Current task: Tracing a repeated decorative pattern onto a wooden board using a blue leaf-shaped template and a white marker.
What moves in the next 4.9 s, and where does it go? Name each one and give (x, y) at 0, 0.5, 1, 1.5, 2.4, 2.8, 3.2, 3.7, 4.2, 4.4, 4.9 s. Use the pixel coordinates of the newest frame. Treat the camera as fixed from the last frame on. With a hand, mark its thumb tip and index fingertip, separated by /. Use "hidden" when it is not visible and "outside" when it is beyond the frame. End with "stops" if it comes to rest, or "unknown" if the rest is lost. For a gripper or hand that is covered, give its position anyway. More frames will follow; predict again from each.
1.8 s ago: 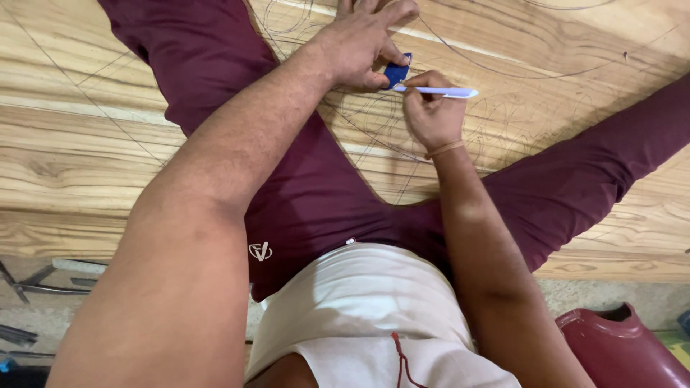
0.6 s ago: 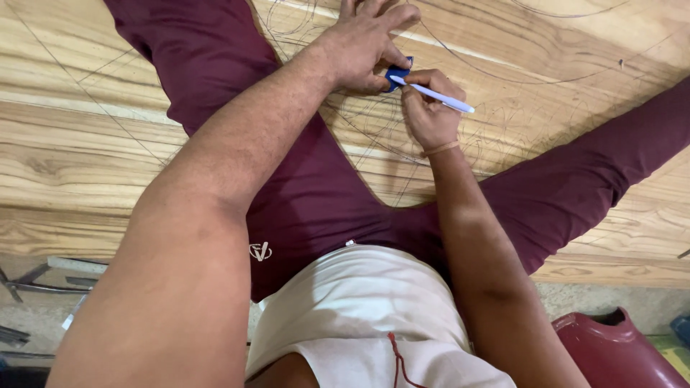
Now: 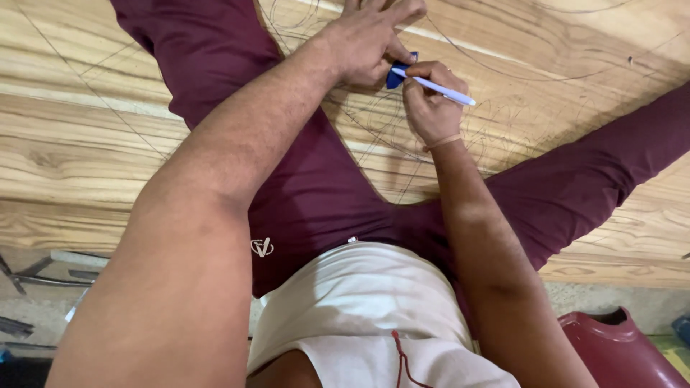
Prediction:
blue leaf-shaped template: (399, 72) (401, 72) (402, 70) (400, 72) (403, 65) (405, 67) (405, 67) (382, 35) (383, 34) (382, 39) (382, 50)
white marker pen: (434, 86) (432, 94) (436, 89) (440, 87) (445, 81) (447, 84) (453, 82) (435, 108) (427, 102) stops
left hand: (401, 84)/(414, 64) (400, 76)/(412, 66) (391, 87)/(413, 65) (388, 88)/(412, 62) (379, 84)/(387, 77) (380, 80)/(392, 76) (380, 83)/(386, 83) (370, 43)/(385, 25) (378, 51)/(394, 35) (378, 54)/(395, 36) (375, 66)/(392, 41)
right hand: (413, 77)/(410, 76) (410, 88)/(406, 85) (412, 79)/(411, 75) (416, 74)/(418, 69) (422, 68)/(424, 65) (428, 67)/(429, 66) (434, 67)/(437, 66) (430, 91)/(435, 74) (415, 94)/(423, 69) stops

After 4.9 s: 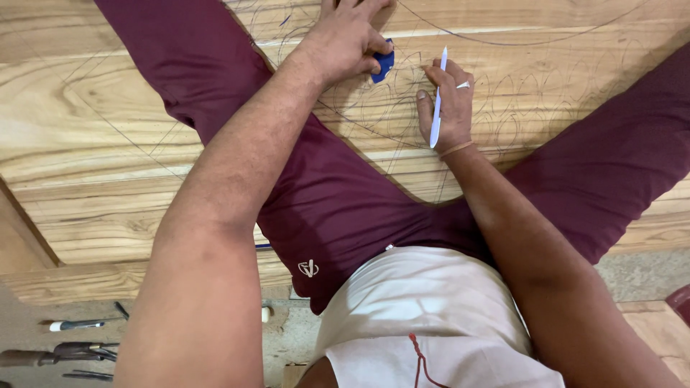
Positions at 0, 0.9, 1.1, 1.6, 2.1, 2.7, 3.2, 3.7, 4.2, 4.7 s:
white marker pen: (438, 98) (438, 99) (439, 98) (438, 99) (439, 98) (438, 99) (436, 82) (428, 79) (423, 83) (419, 79)
right hand: (423, 95)/(429, 68) (423, 97)/(429, 68) (421, 97)/(430, 68) (422, 97)/(430, 68) (422, 97)/(429, 68) (421, 97)/(429, 68) (418, 70)/(416, 52) (409, 67)/(403, 57) (403, 77)/(398, 76) (393, 79)/(395, 82)

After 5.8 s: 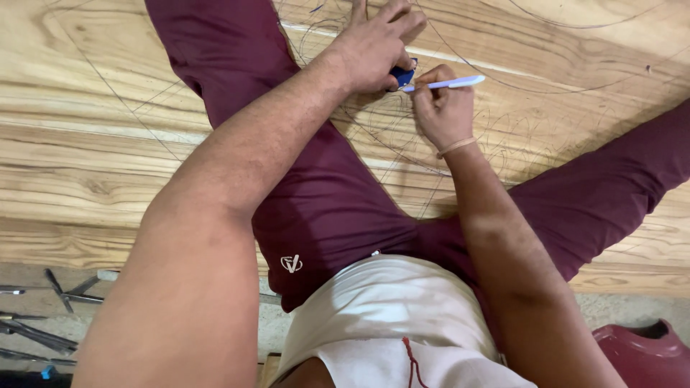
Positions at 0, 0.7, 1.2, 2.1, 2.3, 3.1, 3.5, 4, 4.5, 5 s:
blue leaf-shaped template: (403, 74) (399, 79) (398, 78) (399, 77) (398, 77) (404, 76) (403, 73) (402, 73) (404, 72) (411, 103)
white marker pen: (442, 84) (431, 93) (430, 92) (439, 87) (436, 89) (440, 84) (446, 87) (438, 86) (463, 98) hidden
left hand: (394, 94)/(407, 69) (392, 88)/(407, 71) (401, 82)/(410, 71) (389, 93)/(412, 66) (389, 94)/(412, 63) (385, 92)/(395, 73) (391, 85)/(396, 77) (391, 88)/(393, 77) (386, 99)/(393, 84) (154, 88)/(101, 43)
right hand: (421, 84)/(421, 87) (410, 92)/(406, 89) (408, 91)/(403, 85) (414, 79)/(412, 73) (413, 79)/(411, 72) (421, 74)/(420, 68) (422, 75)/(423, 69) (424, 74)/(422, 69) (447, 84)/(447, 78) (562, 178)/(565, 160)

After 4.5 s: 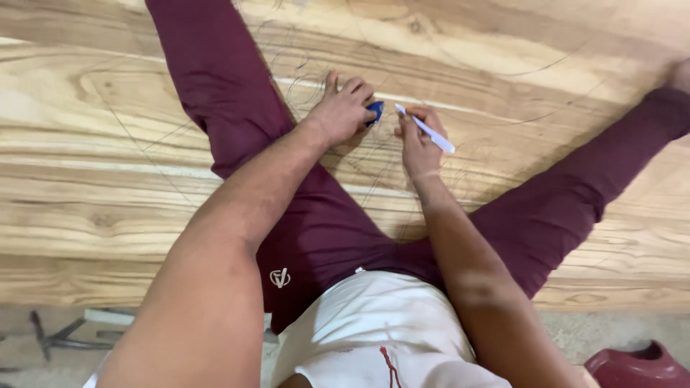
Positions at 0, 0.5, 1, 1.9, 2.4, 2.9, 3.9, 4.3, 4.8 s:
blue leaf-shaped template: (375, 111) (378, 127) stops
white marker pen: (425, 128) hidden hidden hidden hidden (393, 308) (343, 146) (345, 139) (397, 202)
left hand: (362, 132)/(367, 121) (170, 121)/(133, 87) (188, 247)/(143, 191) (64, 64)/(23, 49) unknown
right hand: (411, 117)/(410, 113) (517, 191)/(518, 176) (499, 218)/(515, 207) (429, 292)/(448, 286) (542, 301)/(556, 309) (405, 302)/(415, 311) (322, 141)/(358, 133) (324, 130)/(362, 125) (392, 182)/(397, 174)

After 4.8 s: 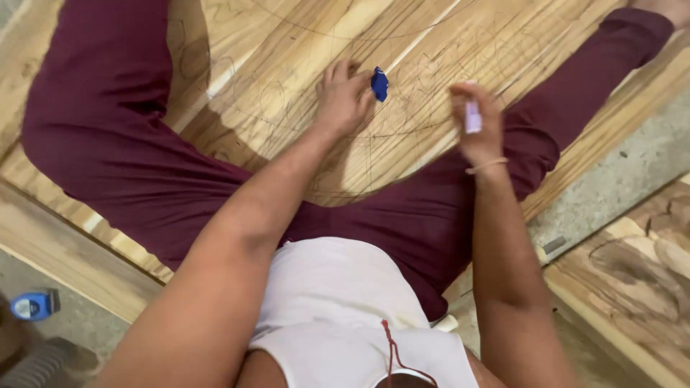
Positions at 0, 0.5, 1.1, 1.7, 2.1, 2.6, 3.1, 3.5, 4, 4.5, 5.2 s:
blue leaf-shaped template: (379, 84) (395, 75) (391, 79) (391, 83) (390, 79) stops
white marker pen: (472, 111) (484, 82) (473, 80) (460, 79) (455, 76) (455, 73) (452, 73) (448, 78) (441, 75) (431, 75) (418, 75)
left hand: (373, 94)/(372, 76) (391, 86)/(389, 71) (387, 89)/(387, 73) (388, 93)/(389, 78) (389, 93)/(387, 81) (390, 90)/(389, 75) (380, 85)/(389, 74) (391, 93)/(389, 76) stops
right hand: (454, 101)/(451, 92) (474, 58)/(456, 58) (464, 61)/(449, 58) (451, 65)/(438, 57) (440, 70)/(438, 63) (442, 66)/(437, 60) (440, 67)/(435, 62) (434, 76)/(430, 68) (425, 73)/(424, 68) (420, 70)/(416, 63) (410, 74)/(407, 65)

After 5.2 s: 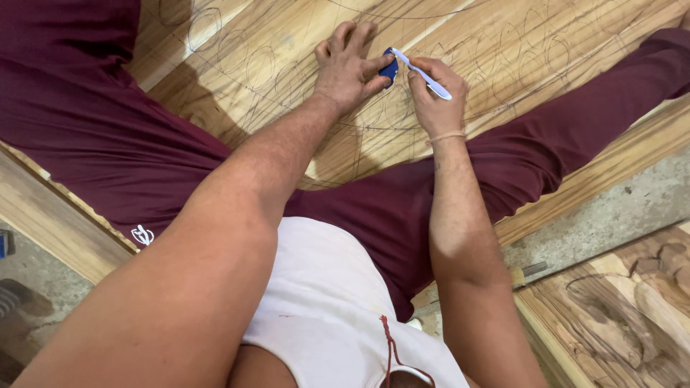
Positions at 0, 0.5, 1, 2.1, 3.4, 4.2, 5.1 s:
white marker pen: (422, 74) (423, 79) (423, 86) stops
left hand: (388, 88)/(389, 66) (388, 85)/(390, 62) (389, 86)/(390, 65) (389, 84)/(389, 63) (388, 88)/(389, 64) (383, 63)/(391, 57) (384, 70)/(391, 62)
right hand: (414, 72)/(412, 61) (413, 73)/(413, 65) (411, 77)/(415, 74) (412, 77)/(413, 72) (408, 87)/(408, 86) stops

